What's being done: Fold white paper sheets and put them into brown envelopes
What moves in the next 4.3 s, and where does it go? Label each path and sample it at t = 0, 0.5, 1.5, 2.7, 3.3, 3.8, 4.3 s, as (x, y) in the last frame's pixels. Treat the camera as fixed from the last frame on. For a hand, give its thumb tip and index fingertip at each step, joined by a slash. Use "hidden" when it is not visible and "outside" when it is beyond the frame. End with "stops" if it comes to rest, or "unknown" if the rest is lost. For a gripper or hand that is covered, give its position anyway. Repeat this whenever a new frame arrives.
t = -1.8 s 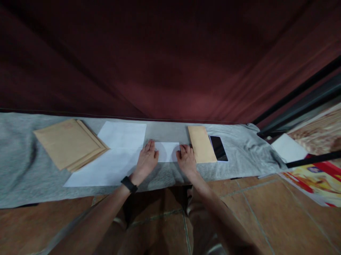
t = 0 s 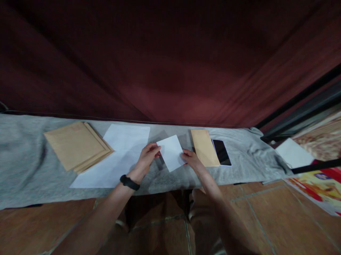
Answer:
folded white paper sheet: (172, 152) (170, 145) (169, 157) stops
left hand: (163, 147)/(160, 147) (164, 151)/(158, 152) (157, 149)/(158, 143) (167, 161)/(164, 150) (173, 171)/(170, 157) (169, 170)/(171, 158) (166, 163)/(162, 158)
right hand: (180, 156)/(179, 159) (182, 150)/(183, 150) (181, 156)/(181, 158) (174, 160)/(178, 150) (176, 162)/(180, 151) (174, 168)/(173, 159) (178, 161)/(176, 156)

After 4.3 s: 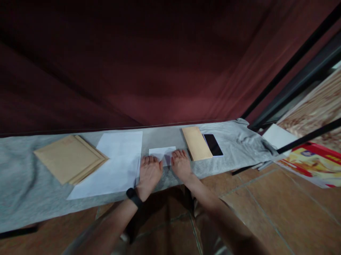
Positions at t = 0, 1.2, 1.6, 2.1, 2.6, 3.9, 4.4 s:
folded white paper sheet: (163, 156) (163, 156) (164, 157) (164, 156) (162, 155) (164, 157) (162, 143)
left hand: (161, 161)/(157, 158) (159, 161)/(155, 151) (159, 161)/(153, 151) (160, 160)/(158, 150) (162, 163)/(160, 152) (155, 156)/(154, 147) (153, 146)/(156, 145)
right hand: (173, 158)/(171, 154) (167, 158)/(171, 148) (170, 158)/(173, 148) (169, 157)/(173, 148) (165, 158)/(165, 149) (170, 155)/(170, 146) (173, 140)/(170, 141)

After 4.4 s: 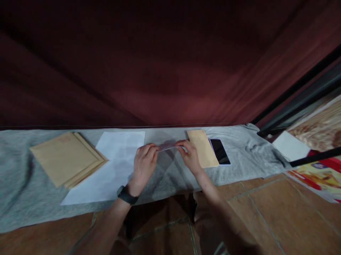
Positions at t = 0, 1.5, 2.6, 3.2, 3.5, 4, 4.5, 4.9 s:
folded white paper sheet: (166, 148) (167, 160) (166, 159) (167, 161) (167, 161) (166, 162) (166, 162) (162, 165)
brown envelope: (63, 158) (63, 158) (63, 158) (63, 158) (63, 158) (61, 157) (100, 151) (132, 146)
left hand: (156, 152)/(159, 150) (163, 171)/(165, 157) (166, 173)/(164, 159) (166, 175)/(163, 161) (166, 175)/(162, 162) (84, 157)/(56, 155) unknown
right hand: (178, 146)/(175, 147) (170, 165)/(170, 154) (167, 173)/(167, 160) (170, 173)/(170, 158) (169, 174)/(171, 159) (169, 173)/(172, 160) (170, 173)/(171, 160) (163, 161)/(160, 154)

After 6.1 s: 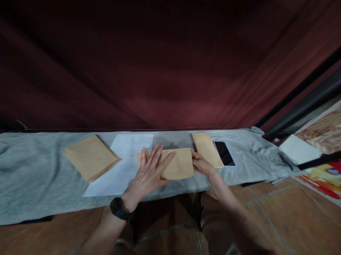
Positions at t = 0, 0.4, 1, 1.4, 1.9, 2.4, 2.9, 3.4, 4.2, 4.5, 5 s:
folded white paper sheet: hidden hidden hidden (173, 161) (173, 161) (180, 150) (185, 163) (184, 162) (190, 145) stops
brown envelope: (166, 164) (165, 166) (163, 160) (142, 155) (138, 159) (140, 158) (144, 157) (145, 158) (152, 158) (156, 162) (162, 164)
left hand: (168, 178)/(171, 154) (167, 180)/(173, 157) (163, 172)/(166, 150) (145, 166)/(141, 142) (141, 171)/(138, 146) (141, 168)/(139, 145) (143, 166)/(151, 149) (144, 166)/(151, 148) (153, 170)/(152, 146) (155, 173)/(160, 151) (160, 176)/(164, 152)
right hand: (184, 163)/(179, 158) (183, 166)/(179, 161) (187, 153)/(183, 152) (169, 174)/(169, 161) (176, 170)/(169, 163) (187, 149)/(186, 150) (187, 160)/(186, 161) (190, 158)/(190, 160) (191, 149)/(193, 145) stops

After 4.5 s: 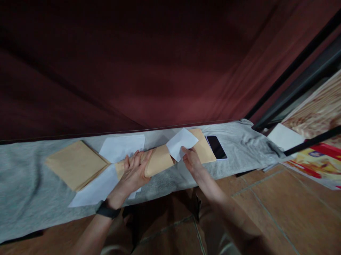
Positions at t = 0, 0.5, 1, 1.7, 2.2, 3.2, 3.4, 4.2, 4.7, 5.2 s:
folded white paper sheet: (182, 144) (183, 142) (178, 140) (172, 144) (174, 145) (171, 147) (171, 147) hidden hidden hidden
brown envelope: (148, 163) (153, 164) (148, 159) (149, 158) (149, 158) (150, 158) (150, 158) (157, 147) (155, 145) (164, 149)
left hand: (147, 174)/(151, 152) (153, 177)/(155, 152) (151, 170)/(149, 147) (151, 169)/(151, 148) (151, 169)/(151, 147) (153, 167)/(154, 147) (153, 166)/(153, 147) (156, 160)/(146, 142) (163, 158)/(161, 155) (164, 161)/(159, 159)
right hand: (182, 146)/(184, 144) (183, 146)/(184, 143) (179, 146)/(179, 144) (174, 151)/(173, 152) (176, 149)/(174, 152) (170, 154)/(171, 159) (171, 154)/(171, 159) (175, 153)/(178, 152) (170, 161)/(172, 158) (177, 157)/(179, 157)

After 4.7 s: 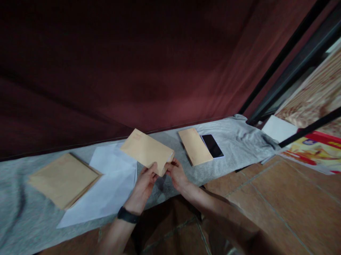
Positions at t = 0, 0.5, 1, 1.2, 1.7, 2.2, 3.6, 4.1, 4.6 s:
brown envelope: (148, 151) (158, 154) (158, 159) stops
left hand: (158, 163)/(156, 161) (158, 167)/(154, 165) (155, 171)/(150, 162) (151, 163)/(151, 157) (162, 147)/(162, 140) (159, 173)/(161, 163) (163, 188)/(167, 177) (165, 191)/(161, 179) (156, 188)/(157, 179)
right hand: (164, 166)/(167, 162) (172, 161)/(174, 160) (165, 171)/(162, 161) (165, 173)/(162, 162) (164, 173)/(162, 162) (170, 179)/(164, 171) (169, 190)/(166, 176) (173, 188)/(171, 173) (165, 190)/(162, 178)

